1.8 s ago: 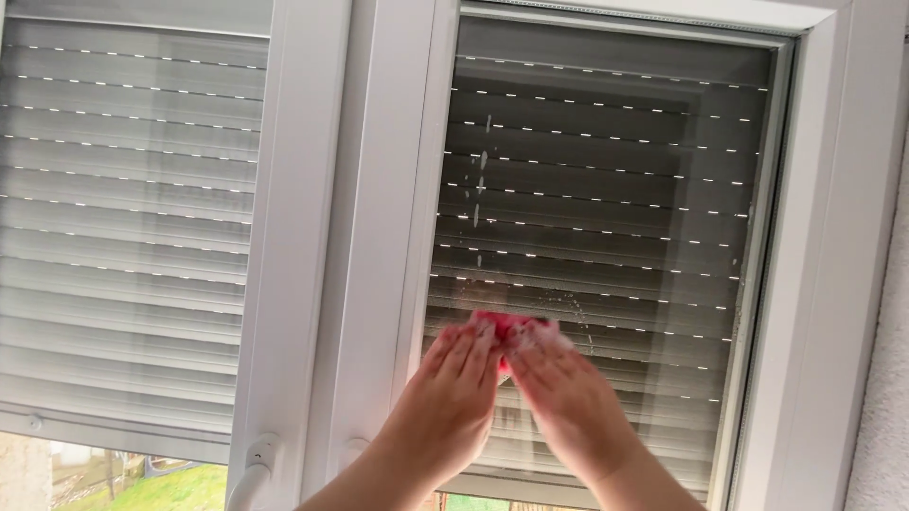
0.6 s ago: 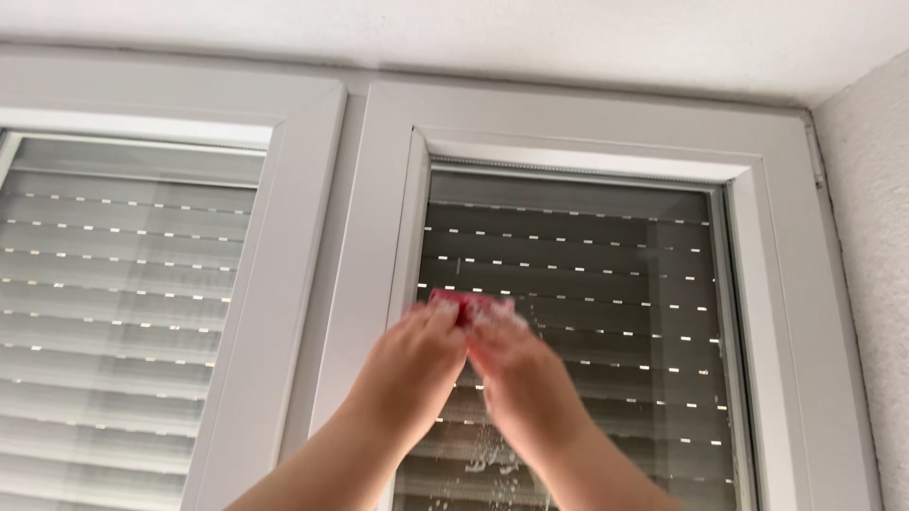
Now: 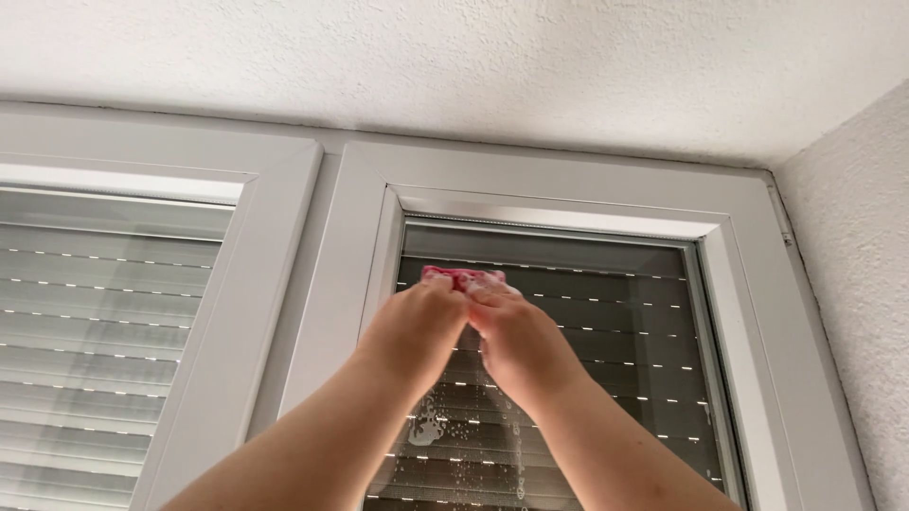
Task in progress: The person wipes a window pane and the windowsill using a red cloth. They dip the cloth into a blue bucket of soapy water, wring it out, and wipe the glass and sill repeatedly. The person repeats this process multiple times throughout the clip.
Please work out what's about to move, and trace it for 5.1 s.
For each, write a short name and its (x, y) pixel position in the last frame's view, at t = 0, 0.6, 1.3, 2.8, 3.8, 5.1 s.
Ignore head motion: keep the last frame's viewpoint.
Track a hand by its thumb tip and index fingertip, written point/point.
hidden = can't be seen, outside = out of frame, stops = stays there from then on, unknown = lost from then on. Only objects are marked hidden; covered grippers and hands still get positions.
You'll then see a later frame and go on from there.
red cleaning cloth: (462, 281) (455, 302) (601, 240) (543, 377) (545, 394) (570, 435)
left hand: (450, 320)/(455, 314) (437, 345)/(444, 340) (572, 278)/(586, 287) (525, 445)/(546, 411) (512, 444)/(522, 424) (546, 476)/(573, 460)
right hand: (481, 316)/(447, 301) (478, 344)/(441, 321) (629, 286)/(591, 264) (575, 433)/(534, 393) (566, 445)/(533, 406) (587, 468)/(567, 450)

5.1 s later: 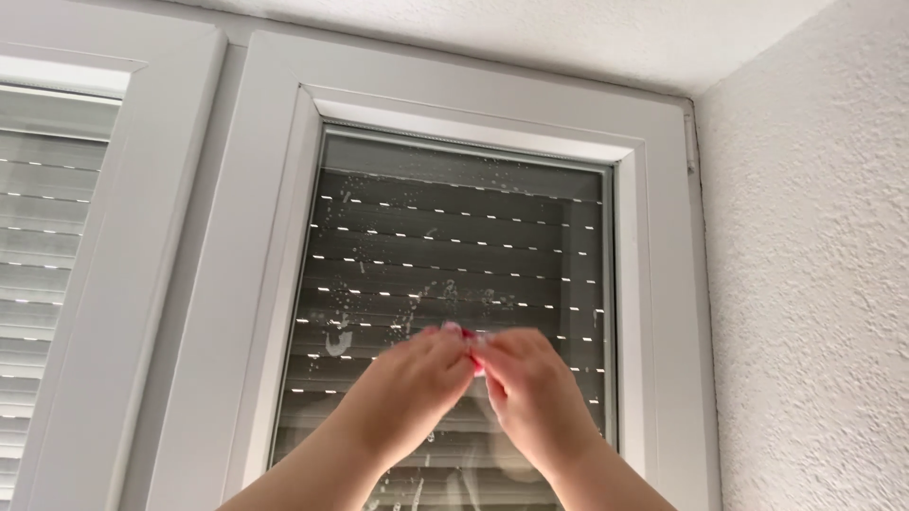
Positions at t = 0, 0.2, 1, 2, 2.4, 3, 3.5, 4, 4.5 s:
red cleaning cloth: (472, 342) (496, 380) (417, 316) (494, 317) (501, 275) (471, 372) (535, 372) (462, 385) (536, 448)
left hand: (449, 376)/(472, 363) (475, 412)/(492, 399) (399, 360)/(423, 338) (475, 360)/(501, 346) (487, 314)/(507, 300) (446, 416)/(467, 407) (513, 431)/(530, 403) (427, 444)/(466, 405) outside/(529, 483)
right hand: (482, 369)/(466, 354) (511, 407)/(498, 399) (429, 350)/(412, 331) (502, 352)/(491, 332) (524, 302)/(501, 280) (488, 403)/(470, 387) (555, 417)/(532, 379) (481, 434)/(461, 400) (551, 505)/(535, 465)

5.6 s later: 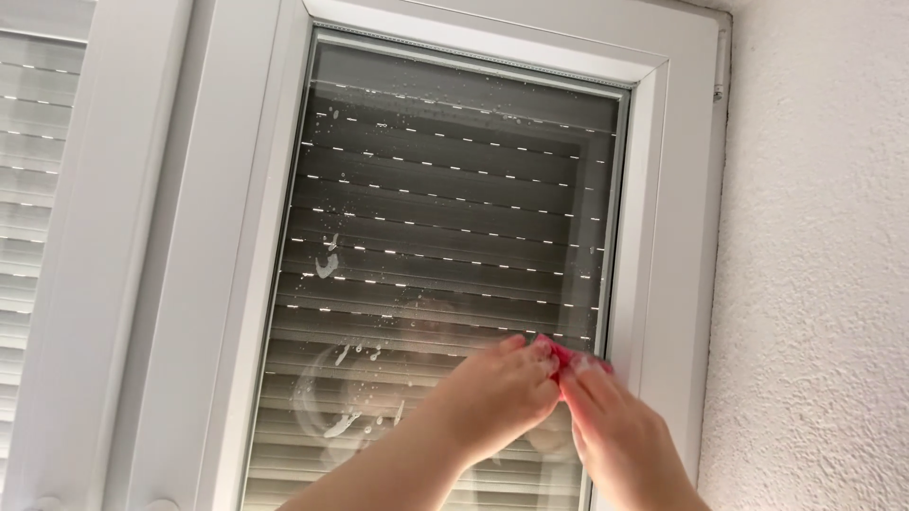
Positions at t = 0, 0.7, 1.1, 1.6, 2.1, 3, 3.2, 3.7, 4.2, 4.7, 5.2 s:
red cleaning cloth: (562, 358) (400, 332) (351, 399) (308, 246) (306, 428) (332, 471) (366, 407) (343, 505) (407, 436) (490, 449) (540, 472)
left hand: (516, 413)/(549, 386) (370, 374)/(389, 361) (315, 449)/(344, 424) (282, 287)/(300, 277) (283, 496)/(301, 456) (304, 504)/(323, 491) (355, 464)/(357, 440) outside (385, 491)/(400, 464) (457, 489)/(478, 481) outside/(530, 505)
right hand: (579, 416)/(560, 375) (423, 368)/(399, 343) (371, 450)/(345, 417) (332, 280)/(297, 267) (321, 480)/(292, 449) outside/(325, 493) (372, 451)/(356, 426) outside (412, 479)/(400, 456) (504, 480)/(487, 464) (557, 508)/(538, 485)

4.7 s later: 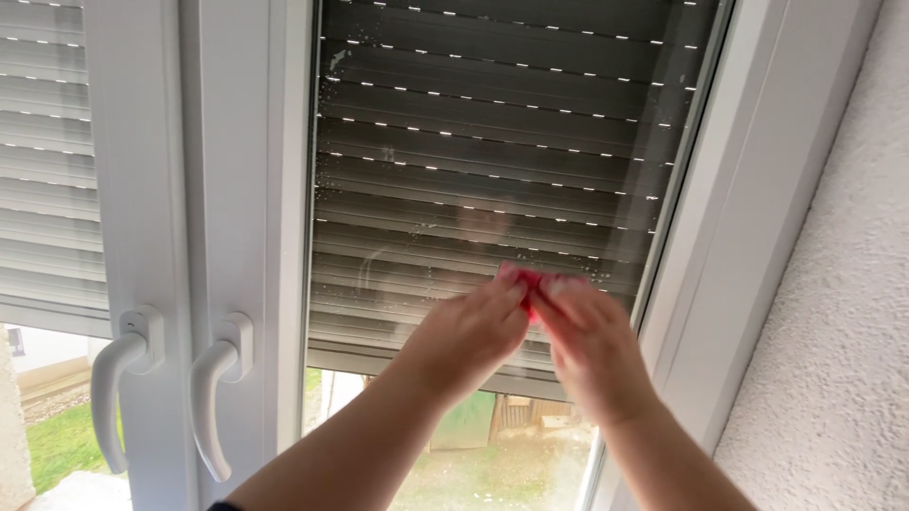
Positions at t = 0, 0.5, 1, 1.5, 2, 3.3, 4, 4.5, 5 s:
red cleaning cloth: (533, 284) (581, 307) (594, 297) (555, 374) (524, 306) (364, 364) (346, 395) (386, 366) (401, 451)
left hand: (499, 315)/(519, 308) (552, 352)/(569, 335) (560, 340)/(582, 319) (532, 401)/(555, 391) (505, 328)/(520, 327) (349, 398)/(360, 382) (334, 424)/(346, 409) (367, 393)/(385, 378) (380, 486)/(401, 460)
right hand: (545, 313)/(528, 297) (596, 338)/(578, 315) (606, 330)/(594, 304) (561, 408)/(551, 387) (538, 332)/(525, 319) (366, 402)/(360, 379) (359, 416)/(343, 409) (400, 384)/(384, 379) (420, 484)/(398, 462)

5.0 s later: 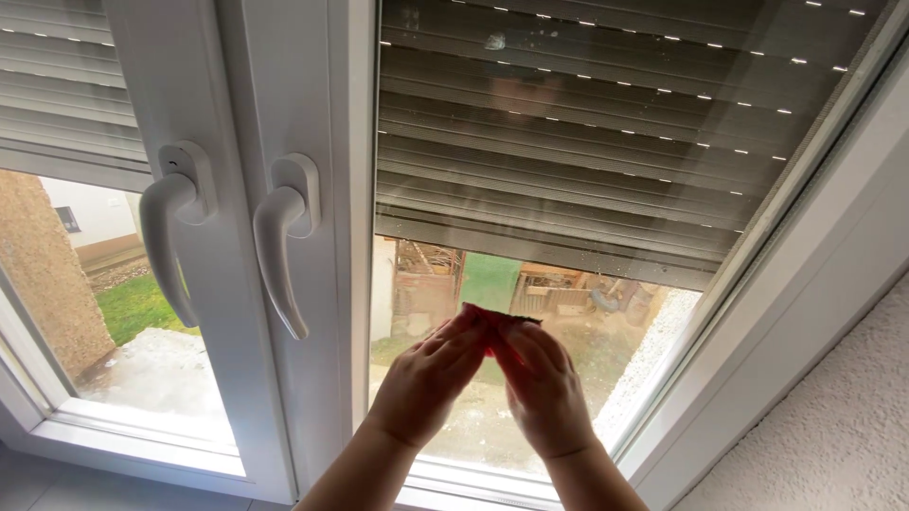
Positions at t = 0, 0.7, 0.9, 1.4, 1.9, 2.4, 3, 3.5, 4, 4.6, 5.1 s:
red cleaning cloth: (493, 325) (495, 305) (556, 276) (563, 326) (636, 267) (594, 359) (670, 328) (637, 390) (581, 352) (559, 274) outside
left hand: (470, 357)/(496, 333) (481, 333)/(499, 312) (540, 310)/(555, 288) (535, 360)/(561, 339) (601, 297)/(634, 282) (570, 386)/(593, 370) (642, 349)/(667, 336) (609, 409)/(631, 402) (559, 368)/(577, 369) (531, 306)/(556, 290) (618, 17)/(629, 34)
right hand: (511, 358)/(492, 335) (514, 329)/(486, 313) (560, 296)/(547, 279) (569, 351)/(561, 331) (630, 286)/(634, 273) (595, 389)/(596, 366) (661, 359)/(664, 332) (626, 426)/(629, 398) (583, 392)/(575, 357) (555, 299)/(539, 272) (659, 58)/outside

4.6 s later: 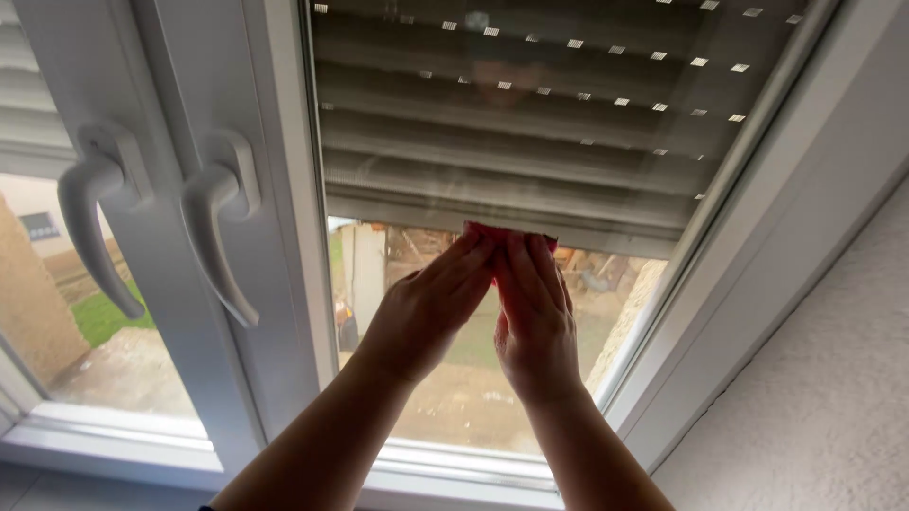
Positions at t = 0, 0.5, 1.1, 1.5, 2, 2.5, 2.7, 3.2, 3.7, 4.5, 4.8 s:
red cleaning cloth: (501, 241) outside outside outside outside outside outside outside outside outside outside
left hand: (475, 276)/(497, 258) outside outside outside outside outside outside outside outside outside outside
right hand: (501, 268)/(482, 240) (581, 6)/outside outside outside outside outside outside outside outside outside outside

